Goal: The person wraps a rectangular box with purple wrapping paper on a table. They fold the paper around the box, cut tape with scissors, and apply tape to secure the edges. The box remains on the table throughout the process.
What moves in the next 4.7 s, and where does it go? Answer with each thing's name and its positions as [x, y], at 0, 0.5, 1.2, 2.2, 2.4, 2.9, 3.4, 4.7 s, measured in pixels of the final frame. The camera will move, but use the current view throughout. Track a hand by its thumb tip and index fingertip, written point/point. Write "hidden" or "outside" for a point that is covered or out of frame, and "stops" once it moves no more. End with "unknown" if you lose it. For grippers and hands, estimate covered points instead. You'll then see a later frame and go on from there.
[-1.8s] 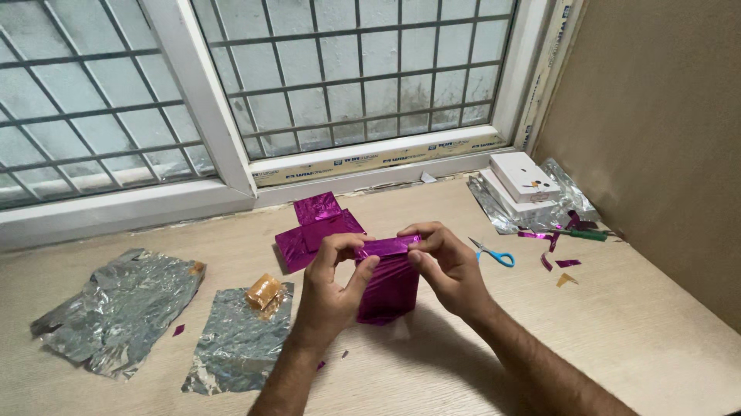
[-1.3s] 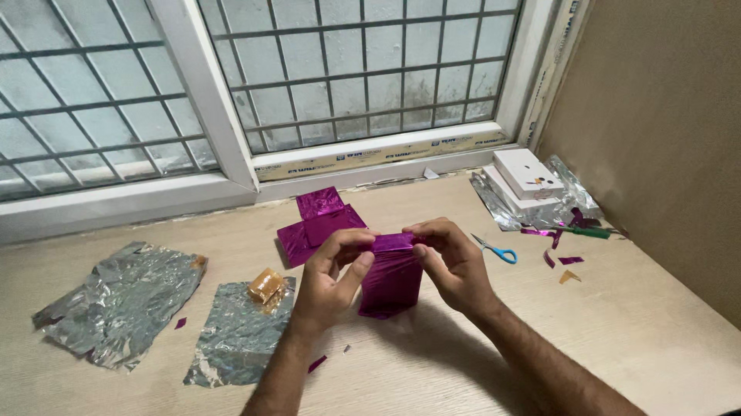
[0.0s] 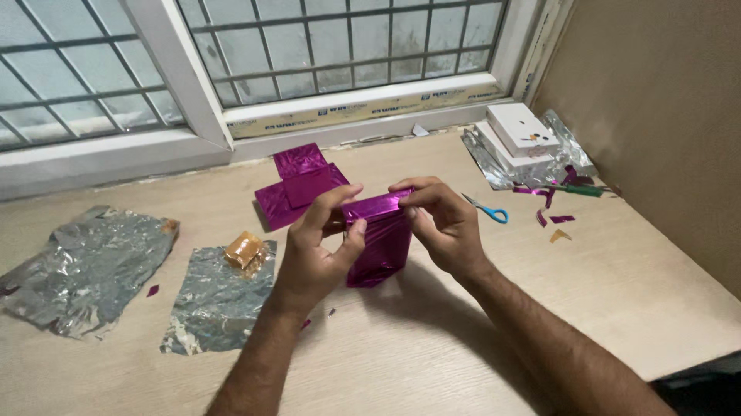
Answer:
tall box partly wrapped in purple foil: [379, 238] [379, 242] [380, 242] [381, 243] [383, 241] [382, 243] [384, 245] [423, 249]
brown tape roll: [243, 250] [243, 250] [243, 250] [241, 249] [226, 234] [231, 249] stops
rectangular silver foil sheet: [219, 298] [219, 298] [219, 298] [241, 302] [239, 292] [207, 300] stops
left hand: [363, 224]/[358, 191] [363, 223]/[370, 199] [364, 223]/[371, 202] [256, 264]/[236, 254] [243, 245]/[219, 240] [379, 248]/[368, 204] [374, 223]/[370, 210] [418, 277]/[412, 248]
right hand: [406, 212]/[404, 205] [407, 207]/[404, 202] [410, 206]/[407, 201] [414, 210]/[408, 205] [416, 208]/[411, 204] [413, 213]/[408, 210] [412, 215]/[408, 209] [446, 221]/[417, 226]

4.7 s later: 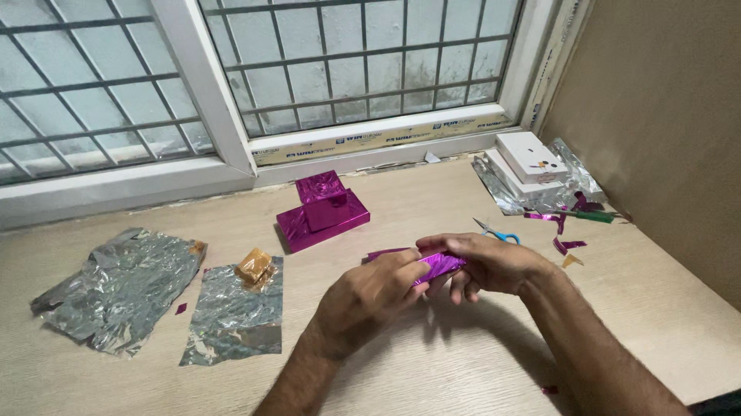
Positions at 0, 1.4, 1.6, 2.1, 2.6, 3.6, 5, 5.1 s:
tall box partly wrapped in purple foil: [431, 267] [392, 241] [378, 234] [373, 234] [369, 233] [379, 240] [391, 255] [391, 254]
left hand: [426, 293]/[419, 265] [379, 277]/[370, 248] [363, 279]/[344, 238] [367, 273]/[363, 243] [365, 273]/[364, 246] [372, 281]/[362, 239] [379, 295]/[369, 264] [381, 297]/[372, 265]
right hand: [452, 241]/[425, 246] [423, 308]/[408, 217] [414, 312]/[398, 229] [411, 305]/[397, 229] [407, 303]/[394, 231] [400, 280]/[387, 270] [409, 292]/[406, 265] [410, 294]/[407, 278]

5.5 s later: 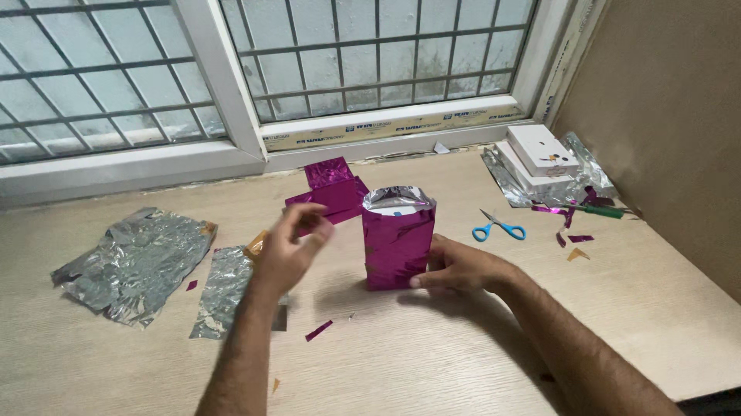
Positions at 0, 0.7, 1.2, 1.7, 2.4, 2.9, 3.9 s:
tall box partly wrapped in purple foil: [398, 239] [364, 226] stops
brown tape roll: [257, 245] [250, 224] [262, 241] [223, 227] [377, 237] [369, 256] [378, 233]
rectangular silver foil sheet: [230, 292] [272, 278] [272, 293] [260, 286] [256, 292] stops
left hand: [333, 230]/[324, 214] [264, 228]/[242, 228] [274, 241]/[251, 238] [219, 219]/[215, 218] [374, 239]/[371, 209] [386, 258]/[383, 264] [398, 256]/[387, 233]
right hand: [412, 281]/[408, 250] [441, 214]/[440, 218] [285, 345]/[277, 293] [283, 341]/[281, 284] [390, 255]/[392, 253] [396, 256]/[399, 260] [401, 246]/[400, 256]

